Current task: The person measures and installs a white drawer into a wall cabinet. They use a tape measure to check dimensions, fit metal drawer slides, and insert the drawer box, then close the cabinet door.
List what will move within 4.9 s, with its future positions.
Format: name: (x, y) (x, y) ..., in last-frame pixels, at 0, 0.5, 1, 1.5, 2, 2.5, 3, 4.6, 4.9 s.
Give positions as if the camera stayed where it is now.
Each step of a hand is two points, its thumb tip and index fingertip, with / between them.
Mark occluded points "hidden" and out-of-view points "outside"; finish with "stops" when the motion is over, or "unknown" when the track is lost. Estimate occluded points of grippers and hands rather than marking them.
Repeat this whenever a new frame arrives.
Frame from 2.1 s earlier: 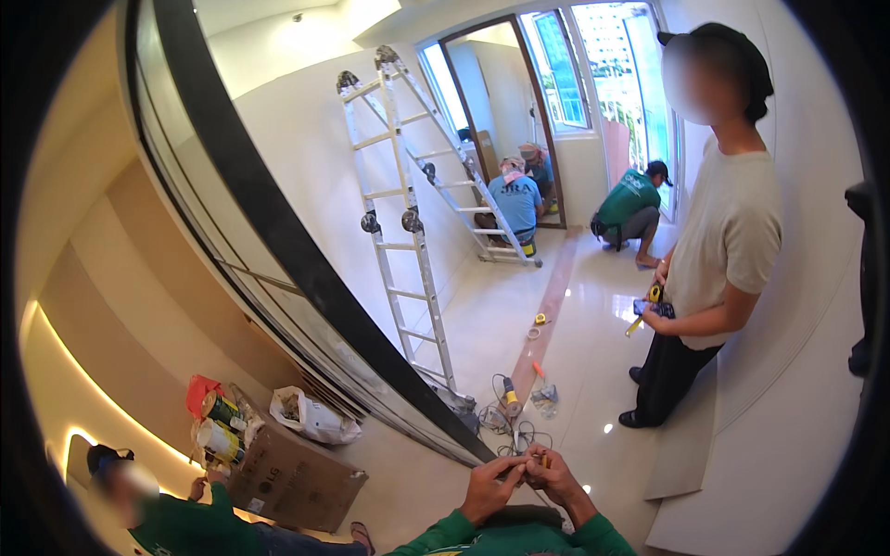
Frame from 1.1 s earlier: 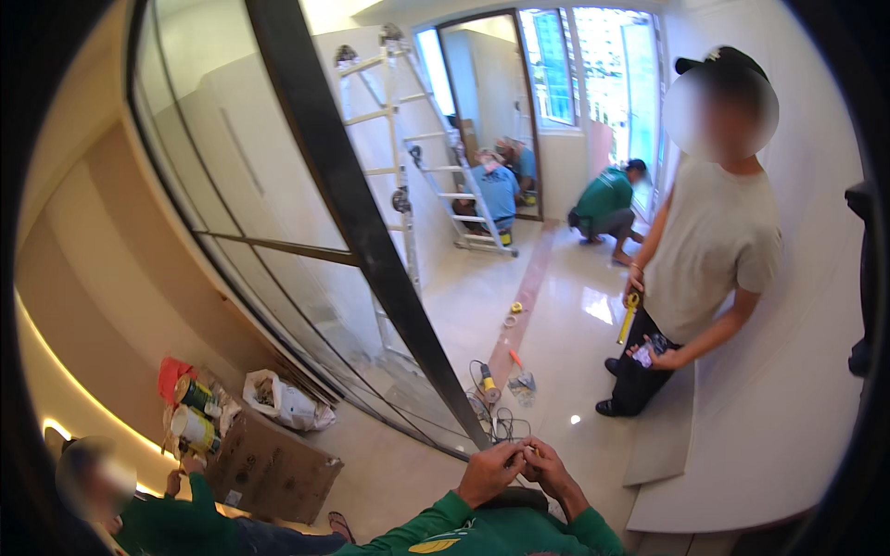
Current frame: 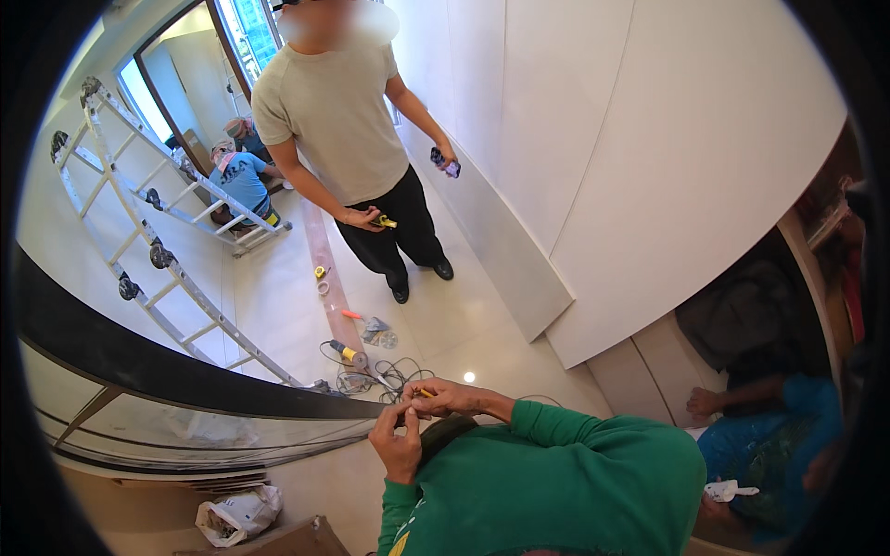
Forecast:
short yellow pencil: (424, 392) (426, 391) (423, 391) (431, 389) (439, 378) (448, 367) (479, 332) hidden hidden
left hand: (410, 408)/(409, 406) (412, 404)/(412, 402) (411, 401)/(413, 401) (424, 400)/(420, 396) (433, 386)/(430, 385) (440, 378)/(437, 379) (432, 370)/(437, 383) (611, 434)/(641, 415) (488, 272)/(486, 274)
right hand: (413, 403)/(411, 408) (416, 399)/(415, 405) (413, 400)/(413, 406) (423, 395)/(421, 400) (432, 384)/(428, 389) (439, 374)/(438, 380) (469, 334)/(478, 344) (567, 383)/(561, 391) (572, 382)/(572, 378)

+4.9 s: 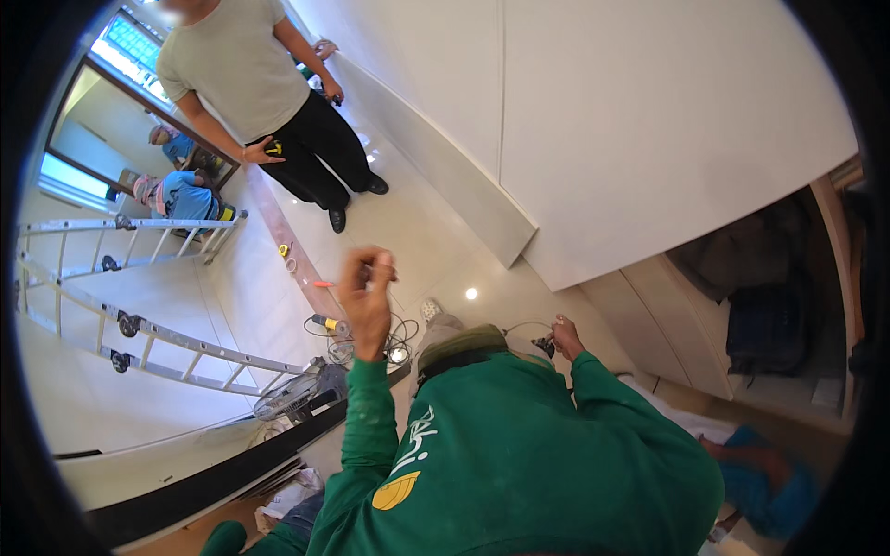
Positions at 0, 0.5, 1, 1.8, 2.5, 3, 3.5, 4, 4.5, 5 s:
short yellow pencil: hidden hidden (500, 270) (501, 265) outside outside outside (433, 368) (502, 465) (471, 479)
left hand: (382, 269)/(382, 271) (409, 403)/(420, 407) (414, 389)/(406, 382) (421, 387)/(418, 380) (418, 382)/(415, 377) (414, 383)/(411, 377) (399, 378)/(398, 371) (390, 394)/(396, 386) (403, 406)/(411, 402) (395, 412)/(401, 409)
right hand: (553, 323)/(553, 316) (500, 268)/(495, 269) (498, 260)/(495, 255) (497, 264)/(495, 269) outside outside outside (419, 378)/(427, 370) (506, 460)/(506, 456) (475, 475)/(471, 471)

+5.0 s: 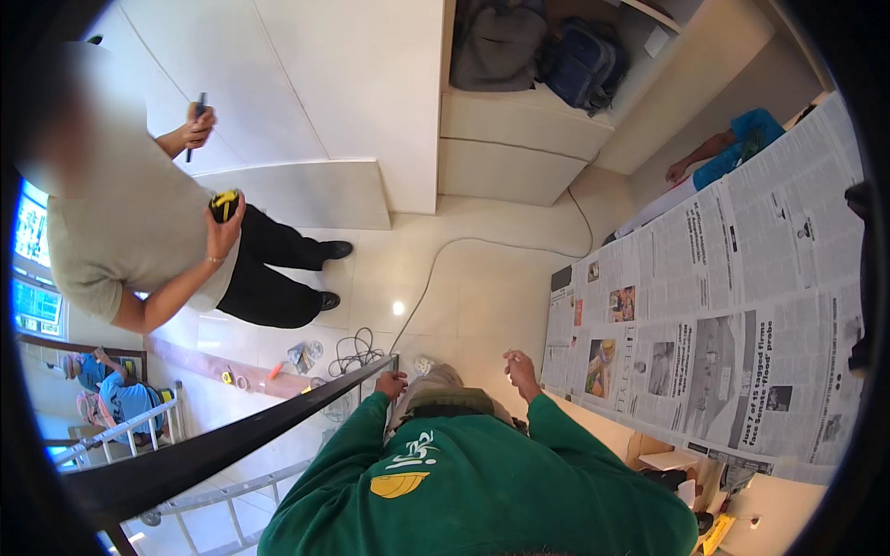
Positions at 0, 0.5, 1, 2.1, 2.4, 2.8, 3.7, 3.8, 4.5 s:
short yellow pencil: (510, 361) hidden hidden hidden hidden hidden (408, 186) (405, 185) (397, 191)
black tape measure: hidden hidden hidden (550, 413) (592, 343) (526, 198) (361, 267) (357, 273) (374, 253)
left hand: (405, 380)/(407, 376) (424, 380)/(420, 388) (413, 389)/(415, 400) (442, 302)/(444, 303) (458, 264)/(460, 266) (512, 183)/(524, 195) (344, 251)/(353, 246) (341, 256)/(348, 251) (357, 232)/(364, 233)
right hand: (509, 354)/(503, 356) (508, 396)/(507, 397) (500, 434)/(498, 438) (549, 409)/(546, 402) (588, 339)/(584, 326) (529, 180)/(530, 191) (404, 181)/(406, 187) (401, 180)/(402, 183) (395, 184)/(395, 188)

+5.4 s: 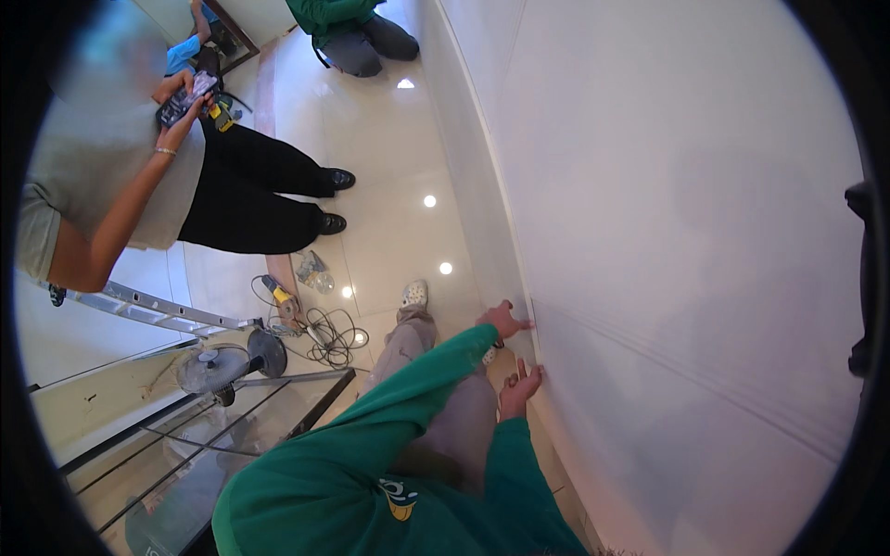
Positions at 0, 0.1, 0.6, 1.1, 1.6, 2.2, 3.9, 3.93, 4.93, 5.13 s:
long marble-patterned tile: (476, 181) (476, 181) (476, 181) (476, 181) (476, 181) (453, 196) (410, 212) (409, 210) (405, 249) (405, 250)
short yellow pencil: (520, 373) (523, 373) (526, 375) (524, 383) (515, 381) (487, 389) (449, 368) stops
black tape measure: hidden hidden hidden hidden hidden hidden (385, 369) (384, 369) (365, 364) (370, 364)
left hand: (534, 324)/(506, 306) (538, 326)/(508, 307) (540, 328)/(512, 316) (531, 330)/(508, 324) (523, 344)/(499, 350) (487, 357)/(471, 360) (401, 370)/(387, 376) (401, 370)/(387, 376) (379, 366)/(370, 369) (378, 361)/(370, 365)
right hand: (539, 366)/(536, 362) (540, 366)/(537, 364) (542, 368)/(536, 366) (538, 370)/(528, 368) (520, 365)/(512, 368) (491, 374)/(488, 379) (447, 354)/(448, 360) (446, 354)/(448, 360) (444, 350)/(442, 355) (444, 347)/(443, 353)

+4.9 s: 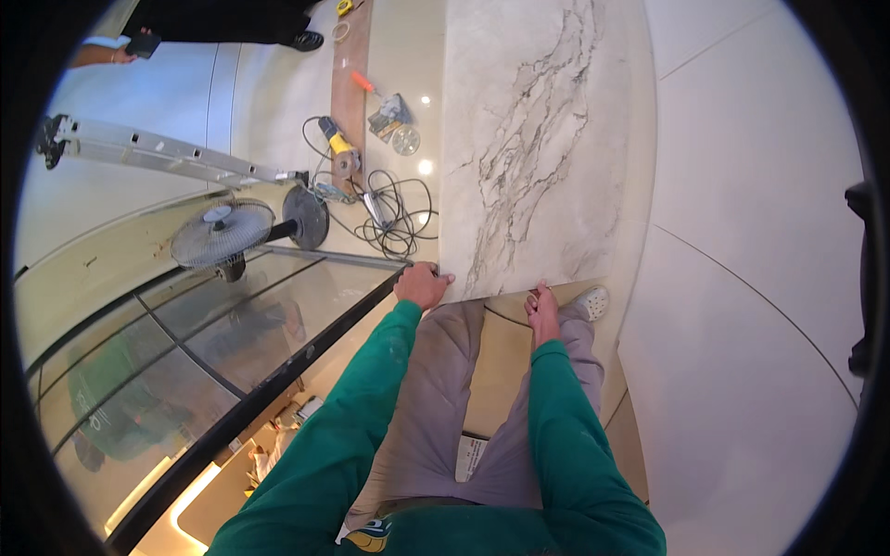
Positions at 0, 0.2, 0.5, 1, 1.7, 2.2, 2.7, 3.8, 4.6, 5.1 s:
long marble-patterned tile: (535, 125) (530, 128) (527, 136) (538, 146) (527, 144) (527, 149) (525, 147) (696, 10) stops
short yellow pencil: (534, 299) (536, 297) (543, 292) (548, 292) (523, 278) (525, 275) (524, 273) (698, 444) (581, 419) (498, 386)
black tape measure: (432, 270) (437, 270) (444, 271) (453, 272) (455, 272) (461, 272) (463, 272) (536, 370) (376, 423) (313, 441)
left hand: (451, 279)/(436, 278) (451, 270)/(437, 270) (455, 259)/(445, 259) (458, 252)/(458, 248) (462, 248)/(458, 245) (458, 251)/(457, 245) (459, 251)/(457, 243) (568, 357)/(570, 354) (379, 424)/(382, 410) (317, 442)/(320, 428)
right hand: (541, 279)/(536, 285) (542, 275)/(538, 282) (547, 272)/(543, 278) (552, 273)/(549, 278) (517, 266)/(513, 271) (510, 268)/(513, 272) (506, 266)/(510, 267) (699, 429)/(684, 417) (573, 415)/(566, 411) (485, 383)/(478, 378)

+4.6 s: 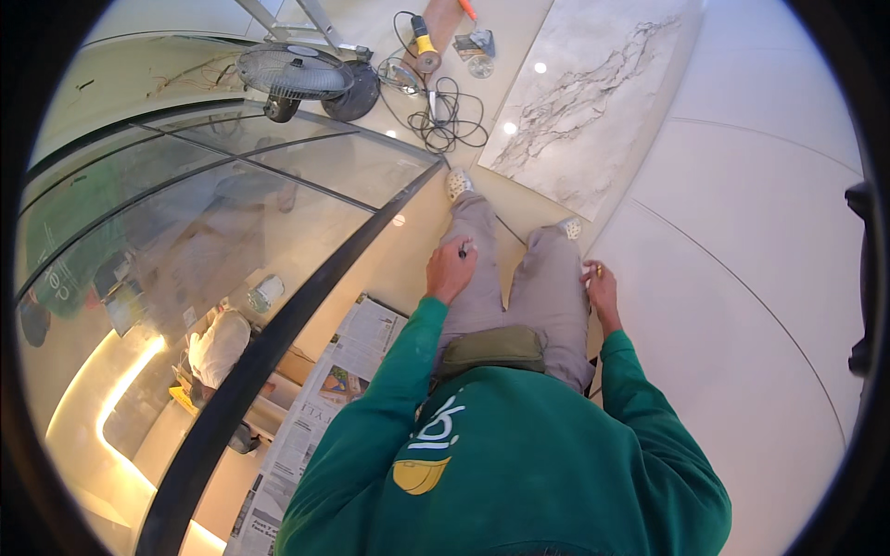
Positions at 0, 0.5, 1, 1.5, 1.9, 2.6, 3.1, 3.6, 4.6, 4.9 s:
short yellow pencil: (595, 271) (552, 237) (579, 270) (809, 457) hidden hidden hidden hidden hidden hidden
black tape measure: (464, 250) (398, 266) (441, 236) (761, 291) (807, 307) (860, 330) (860, 299) (817, 104) (537, 161) (493, 177)
white cabinet door: (751, 215) (751, 215) (751, 215) (751, 215) (751, 215) (848, 241) (850, 235) (817, 109) (796, 138) (796, 138)
white cabinet door: (723, 347) (723, 347) (723, 347) (723, 347) (723, 347) (723, 347) (723, 347) (723, 347) (721, 451) (629, 496)
left hand: (473, 249)/(468, 241) (409, 264)/(406, 254) (455, 239)/(458, 230) (760, 302)/(766, 297) (830, 347)/(831, 364) (832, 353)/(833, 371) (837, 313)/(838, 333) (827, 138)/(824, 106) (538, 173)/(528, 165) (520, 183)/(509, 175)
right hand: (592, 266)/(584, 266) (545, 233)/(535, 231) (577, 264)/(572, 262) (828, 444)/(818, 435) unknown

